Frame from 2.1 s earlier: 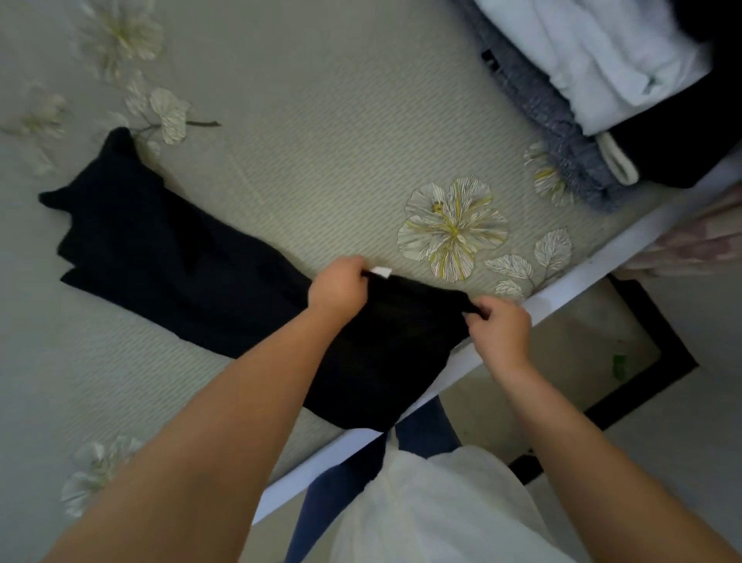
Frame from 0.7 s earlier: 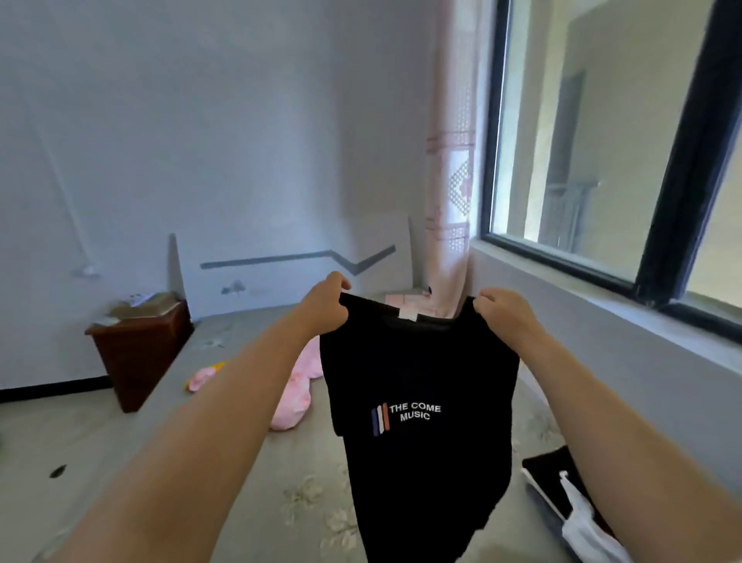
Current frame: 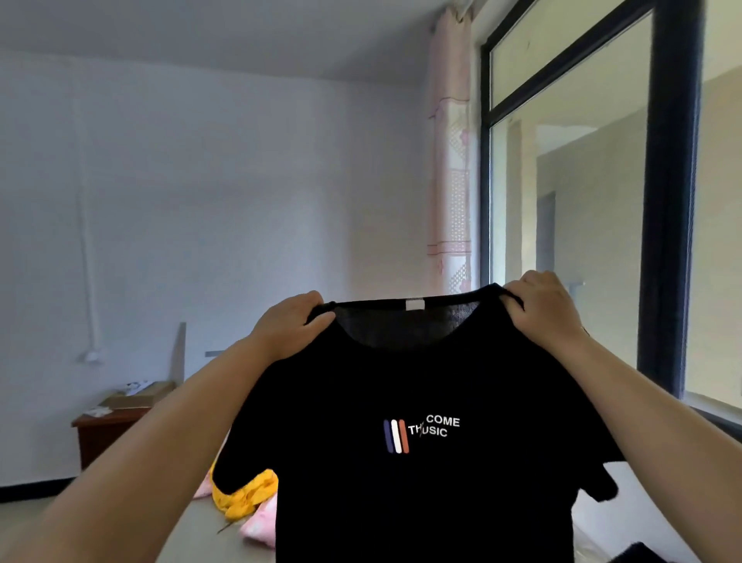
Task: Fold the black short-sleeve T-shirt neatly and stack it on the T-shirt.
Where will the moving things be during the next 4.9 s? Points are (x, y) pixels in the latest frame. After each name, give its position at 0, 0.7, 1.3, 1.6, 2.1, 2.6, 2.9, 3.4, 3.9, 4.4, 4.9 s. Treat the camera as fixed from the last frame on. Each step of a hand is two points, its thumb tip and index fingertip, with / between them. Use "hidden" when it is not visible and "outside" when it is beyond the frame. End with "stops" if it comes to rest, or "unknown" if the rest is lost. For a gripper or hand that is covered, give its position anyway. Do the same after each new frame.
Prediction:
black short-sleeve T-shirt: (423, 476) (391, 486) outside hidden outside outside outside outside outside outside outside
left hand: (328, 310)/(319, 313) (284, 318)/(272, 320) outside outside outside outside outside outside outside outside outside
right hand: (506, 293)/(504, 293) (473, 328)/(479, 333) outside outside outside outside outside outside outside outside outside

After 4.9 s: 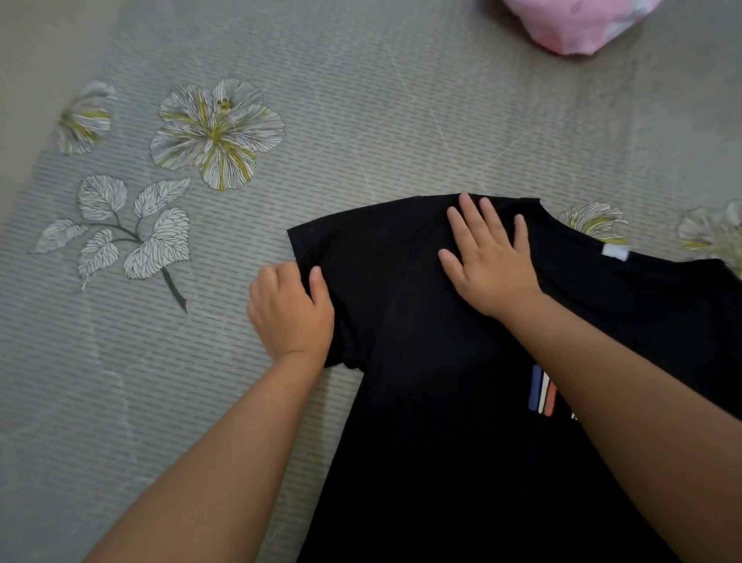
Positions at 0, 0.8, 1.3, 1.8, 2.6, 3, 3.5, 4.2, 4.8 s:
black short-sleeve T-shirt: (545, 453) (573, 500) (584, 509) (584, 509) (534, 483) (555, 496) (530, 488) (521, 497) (521, 497)
left hand: (309, 268)/(296, 280) (524, 329)/(519, 293) (440, 324)/(418, 267) (492, 345)/(491, 289) (613, 442)/(560, 353) (613, 440)/(555, 352) (614, 442)/(558, 351) (583, 429)/(556, 351) (584, 430)/(569, 355)
right hand: (440, 247)/(449, 202) (507, 415)/(513, 381) (509, 412)/(510, 378) outside outside outside outside outside outside

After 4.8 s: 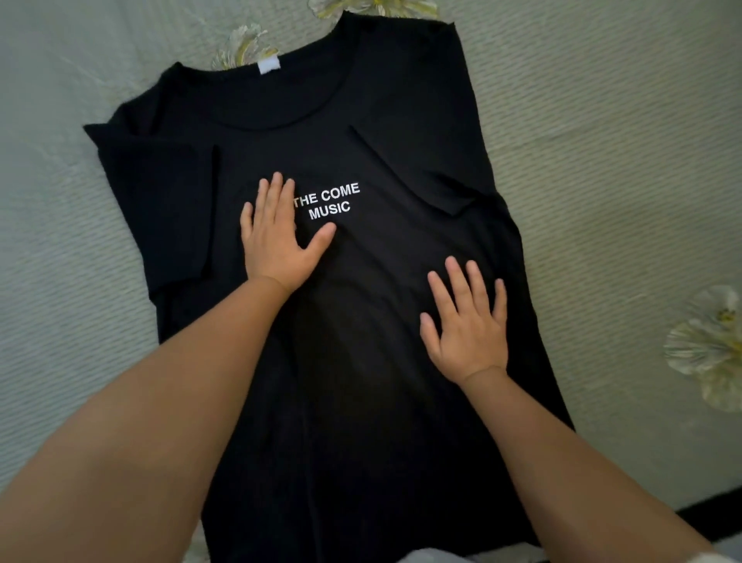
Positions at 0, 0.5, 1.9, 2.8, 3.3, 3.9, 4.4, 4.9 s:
black short-sleeve T-shirt: (348, 302) (348, 302) (372, 366) (369, 344) (369, 350) (403, 511) (393, 502) (371, 351)
left hand: (327, 220)/(285, 173) (385, 455)/(352, 403) outside outside outside outside outside (130, 336)/(114, 281)
right hand: (425, 313)/(435, 283) (434, 341)/(433, 296) (581, 549)/outside (545, 558)/(529, 504) (591, 502)/(542, 460) outside (700, 539)/(684, 470) (525, 204)/(500, 145)

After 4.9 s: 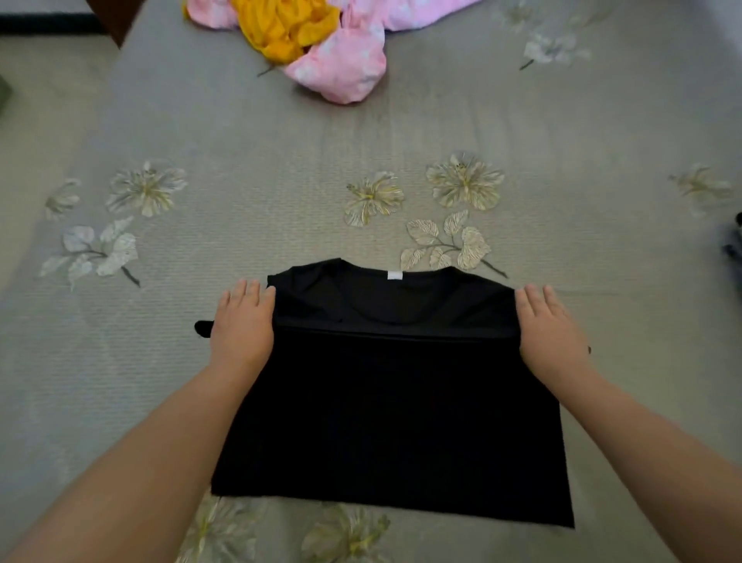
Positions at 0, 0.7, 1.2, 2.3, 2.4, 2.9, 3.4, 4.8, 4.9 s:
black short-sleeve T-shirt: (394, 389) (391, 351) (391, 351) (391, 351) (388, 351) (447, 394) (483, 437) (371, 432) (372, 429)
left hand: (258, 303)/(266, 270) (315, 291)/(313, 271) (311, 341)/(301, 309) (295, 437)/(287, 402) (341, 438)/(338, 396) (441, 433)/(452, 394) (566, 371)/(584, 364) (236, 415)/(285, 387) (247, 416)/(294, 383)
right hand: (532, 319)/(522, 278) (461, 286)/(466, 272) (439, 344)/(449, 319) (508, 457)/(544, 432) (522, 470)/(566, 464) (615, 526)/(608, 518) (607, 480)/(616, 486) (235, 548)/(287, 541) (241, 518)/(310, 493)

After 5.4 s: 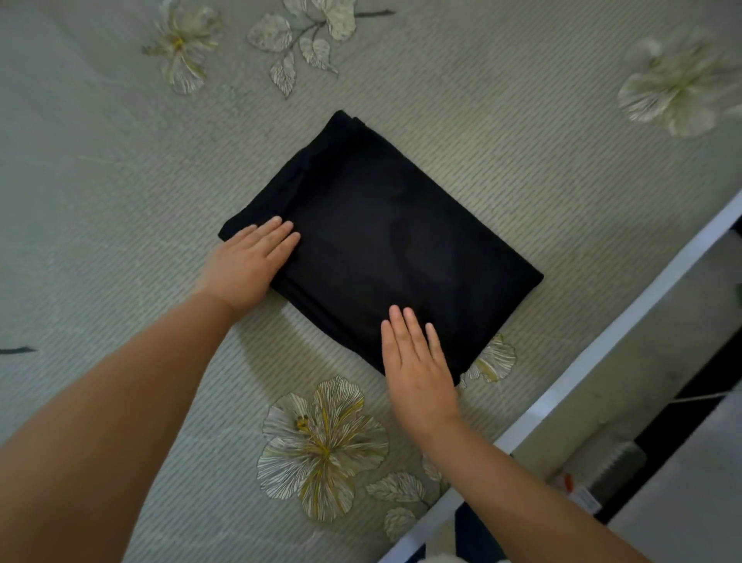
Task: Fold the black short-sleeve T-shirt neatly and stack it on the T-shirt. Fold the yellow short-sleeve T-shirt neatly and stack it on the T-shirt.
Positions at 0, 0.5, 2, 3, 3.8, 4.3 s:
black short-sleeve T-shirt: (383, 244) (490, 206) outside outside hidden hidden
left hand: (270, 251)/(296, 214) (350, 204)/(379, 161) outside unknown
right hand: (402, 368)/(393, 330) (630, 286)/(606, 225) outside unknown

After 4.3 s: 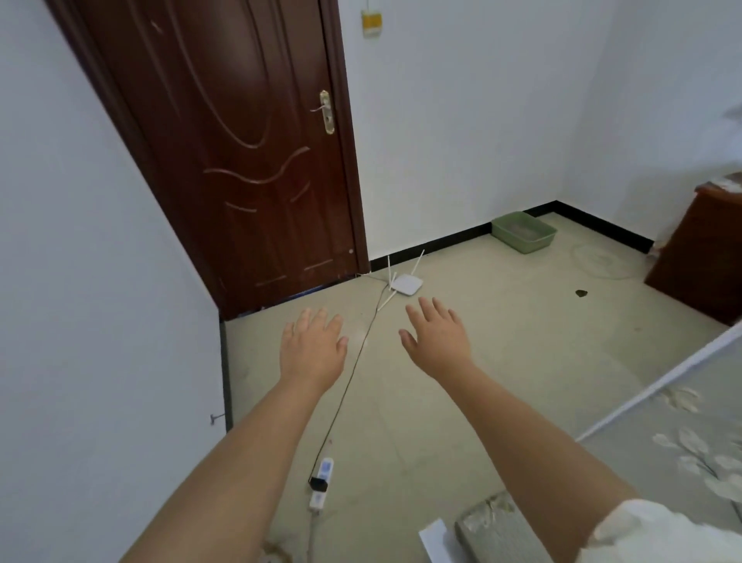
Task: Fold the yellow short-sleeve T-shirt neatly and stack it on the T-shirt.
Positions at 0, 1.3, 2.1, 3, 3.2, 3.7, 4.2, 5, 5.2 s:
left hand: (343, 332)/(335, 307) (685, 195)/(697, 189) outside outside outside outside outside outside outside
right hand: (400, 326)/(407, 298) (732, 243)/outside outside outside outside outside outside outside outside

